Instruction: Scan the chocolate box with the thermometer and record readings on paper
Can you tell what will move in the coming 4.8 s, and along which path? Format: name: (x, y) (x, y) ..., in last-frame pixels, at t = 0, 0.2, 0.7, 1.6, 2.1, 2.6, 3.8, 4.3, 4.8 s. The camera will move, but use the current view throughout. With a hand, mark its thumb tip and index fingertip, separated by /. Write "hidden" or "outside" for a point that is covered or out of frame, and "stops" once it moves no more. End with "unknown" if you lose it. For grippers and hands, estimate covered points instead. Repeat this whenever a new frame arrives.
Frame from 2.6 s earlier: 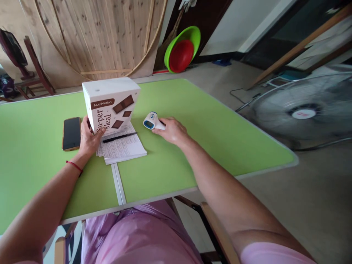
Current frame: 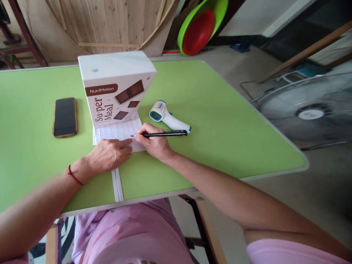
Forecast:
black pen: (161, 134) (160, 134) (160, 133) (161, 133) (164, 132) (163, 132) (162, 132) (160, 136) (122, 137)
left hand: (129, 153)/(127, 151) (129, 153)/(127, 151) (128, 154)/(127, 151) (128, 154)/(127, 151) (127, 154)/(127, 151) (127, 154)/(128, 150) (127, 154)/(127, 151) (129, 148)/(121, 151) (106, 117)/(89, 97)
right hand: (135, 134)/(140, 139) (135, 133)/(141, 139) (135, 133)/(140, 138) (137, 133)/(142, 138) (139, 132)/(144, 137) (139, 132)/(144, 137) (138, 132)/(142, 137) (147, 123)/(145, 123) (138, 128)/(131, 131)

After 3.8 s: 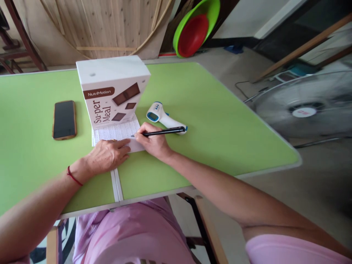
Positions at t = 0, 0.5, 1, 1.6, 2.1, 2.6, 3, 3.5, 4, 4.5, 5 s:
white and blue infrared thermometer: (164, 119) (164, 119) (164, 119) (159, 114) (145, 125) (132, 138) (133, 137) (134, 137) (138, 133) (181, 120) (163, 115)
black pen: (159, 132) (158, 136) (121, 139) (114, 145) stops
left hand: (126, 155)/(126, 151) (127, 148)/(120, 152) (105, 119)/(88, 100) (107, 116)/(102, 111) (105, 115)/(101, 106) (106, 116)/(102, 110) (107, 116)/(103, 112) (107, 116)/(104, 112) (107, 115)/(103, 111) (107, 116)/(101, 107) (106, 118)/(96, 108)
right hand: (136, 133)/(140, 138) (144, 124)/(142, 124) (136, 129)/(129, 132) (151, 122)/(158, 114) (133, 137)/(132, 129) (116, 140)/(118, 137) (117, 141)/(123, 144) (117, 141)/(123, 144) (121, 137)/(127, 138) (155, 128)/(161, 128) (158, 123)/(159, 112)

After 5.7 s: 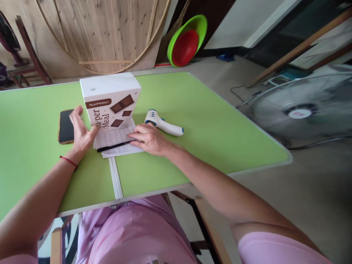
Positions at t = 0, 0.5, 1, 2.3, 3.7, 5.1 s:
black pen: (115, 145) (165, 94) (159, 129) stops
left hand: (100, 125)/(85, 109) (126, 148)/(134, 141) (130, 159)/(132, 150) stops
right hand: (131, 141)/(128, 138) (151, 122)/(153, 122) (139, 135)/(142, 139) stops

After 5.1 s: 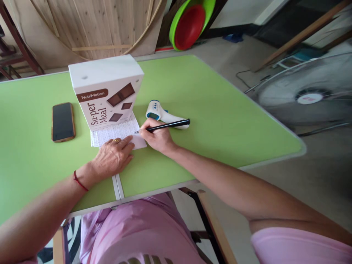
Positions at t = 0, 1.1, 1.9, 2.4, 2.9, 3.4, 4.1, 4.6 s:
white chocolate box: (106, 93) (106, 93) (107, 93) (107, 94) (113, 100) stops
white and blue infrared thermometer: (166, 116) (166, 116) (166, 116) (166, 116) (161, 115) (161, 104) (133, 138) (132, 138)
black pen: (163, 126) (169, 127) (115, 149) (113, 148) (117, 146) stops
right hand: (141, 129)/(144, 134) (144, 124)/(146, 124) (128, 146)/(123, 143) (128, 146)/(123, 143) (152, 121)/(148, 115) (156, 118)/(158, 109) (122, 143)/(121, 135) (117, 143)/(118, 138)

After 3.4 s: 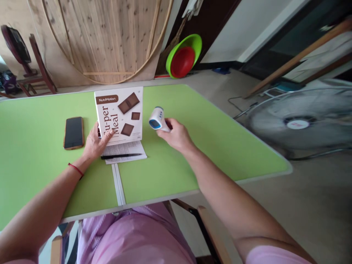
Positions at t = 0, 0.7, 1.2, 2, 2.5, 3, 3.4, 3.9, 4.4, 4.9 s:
white chocolate box: (120, 116) (121, 115) (120, 115) (121, 115) (120, 115) (120, 115) (123, 118) (115, 111) stops
white and blue infrared thermometer: (161, 122) (137, 147) (136, 147) (137, 146) (139, 145) (164, 135) (161, 125) (161, 133) (168, 133) (168, 133)
black pen: (121, 155) (121, 155) (121, 155) (121, 155) (121, 155) (121, 155) (121, 155) (121, 155) (121, 155) (140, 135)
left hand: (114, 129)/(109, 125) (114, 129)/(109, 125) (113, 129)/(109, 126) (114, 130)/(109, 126) (114, 130)/(109, 125) (114, 130)/(108, 126) (116, 134)/(107, 126) (112, 132)/(101, 120) (111, 132)/(104, 117) (119, 148)/(123, 141)
right hand: (157, 133)/(159, 126) (127, 151)/(127, 145) (123, 152)/(124, 148) (124, 152)/(128, 155) (127, 152)/(130, 150) (148, 139)/(152, 140) (154, 134)/(157, 129) (157, 141)/(160, 133) (138, 147)/(136, 146) (146, 137)/(147, 139)

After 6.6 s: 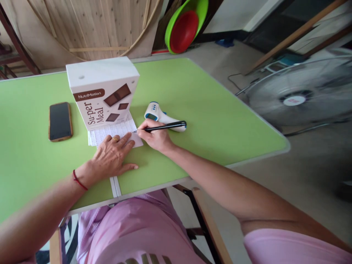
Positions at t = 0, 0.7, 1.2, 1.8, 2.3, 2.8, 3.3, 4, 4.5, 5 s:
black pen: (161, 128) (161, 127) (161, 126) (162, 126) (165, 125) (165, 125) (164, 126) (165, 126) (144, 139) (128, 133)
left hand: (138, 168)/(132, 144) (137, 167)/(131, 143) (138, 168)/(131, 143) (138, 168)/(131, 143) (139, 168)/(132, 144) (138, 168)/(131, 143) (138, 167)/(131, 143) (138, 167)/(132, 143) (86, 121)/(79, 116) (103, 122)/(86, 104)
right hand: (138, 130)/(141, 133) (139, 130)/(142, 132) (139, 130)/(142, 133) (140, 129)/(143, 133) (142, 128)/(144, 132) (141, 129)/(145, 132) (141, 129)/(144, 132) (141, 127)/(145, 131) (141, 126)/(140, 126) (136, 131)/(130, 129)

